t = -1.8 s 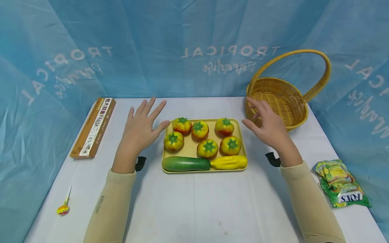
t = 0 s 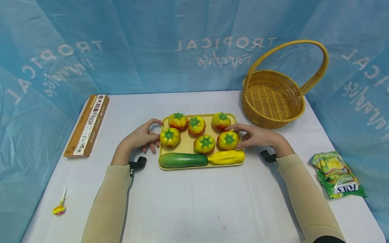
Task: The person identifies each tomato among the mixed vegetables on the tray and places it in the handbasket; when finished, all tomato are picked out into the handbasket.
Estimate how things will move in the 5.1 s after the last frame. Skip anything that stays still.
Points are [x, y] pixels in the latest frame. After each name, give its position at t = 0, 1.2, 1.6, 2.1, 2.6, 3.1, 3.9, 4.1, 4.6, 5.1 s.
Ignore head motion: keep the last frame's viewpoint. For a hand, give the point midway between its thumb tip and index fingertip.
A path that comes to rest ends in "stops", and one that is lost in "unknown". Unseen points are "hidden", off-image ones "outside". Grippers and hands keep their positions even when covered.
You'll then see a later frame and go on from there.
yellow-red toy tomato: [228, 140] [233, 129] [255, 101] [275, 87] [275, 89] [272, 92] [279, 114] stops
right hand: [227, 138] [232, 127] [255, 102] [272, 88] [274, 89] [269, 91] [270, 92] [271, 91] [275, 84] [252, 88]

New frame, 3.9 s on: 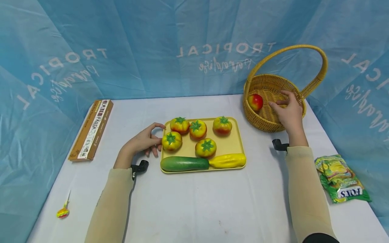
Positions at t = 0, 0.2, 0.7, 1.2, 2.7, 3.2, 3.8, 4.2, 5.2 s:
yellow-red toy tomato: [222, 126] [222, 126] [222, 126] [222, 126] [222, 126] [222, 126] [236, 113] [251, 105] [270, 100]
right hand: [270, 96] [271, 94] [275, 88] [252, 92] [219, 122] [218, 123] [233, 111] [248, 103] [267, 96]

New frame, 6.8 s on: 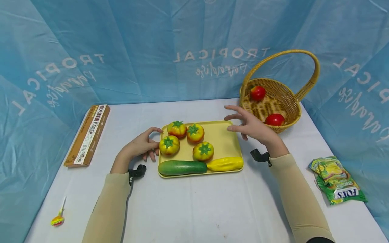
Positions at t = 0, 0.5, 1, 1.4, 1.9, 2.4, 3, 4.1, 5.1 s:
yellow-red toy tomato: [204, 151] [204, 151] [204, 151] [203, 151] [203, 151] [203, 152] [203, 152] [214, 134] [263, 103]
right hand: [221, 117] [206, 138] [204, 144] [203, 146] [202, 147] [202, 148] [201, 148] [214, 131] [262, 103]

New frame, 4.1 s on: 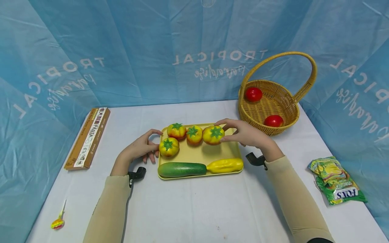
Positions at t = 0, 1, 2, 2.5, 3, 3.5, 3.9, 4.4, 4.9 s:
yellow-red toy tomato: [213, 135] [261, 104] [267, 104] [257, 105] stops
right hand: [213, 133] [261, 104] [265, 104] [266, 103] [263, 101] [223, 104] [198, 118] [192, 128] [189, 131]

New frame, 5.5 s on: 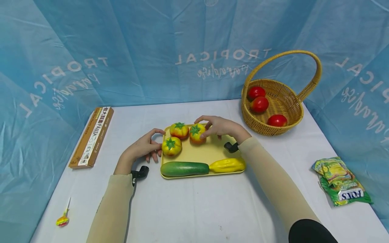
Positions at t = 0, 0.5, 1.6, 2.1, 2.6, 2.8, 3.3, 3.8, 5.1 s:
yellow-red toy tomato: [198, 134] [201, 128] [253, 104] [264, 105] [266, 105] [265, 105] [260, 117] stops
right hand: [193, 130] [196, 125] [251, 102] [262, 102] [264, 103] [264, 103] [264, 103] [266, 102] [198, 108]

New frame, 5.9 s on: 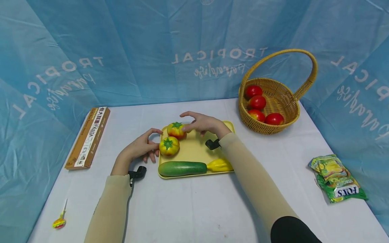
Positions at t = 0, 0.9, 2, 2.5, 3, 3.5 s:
yellow-red toy tomato: [177, 131] [176, 130] [176, 130] [179, 121] [208, 109] [239, 102]
right hand: [177, 123] [174, 126] [171, 127] [176, 119] [206, 107] [236, 101]

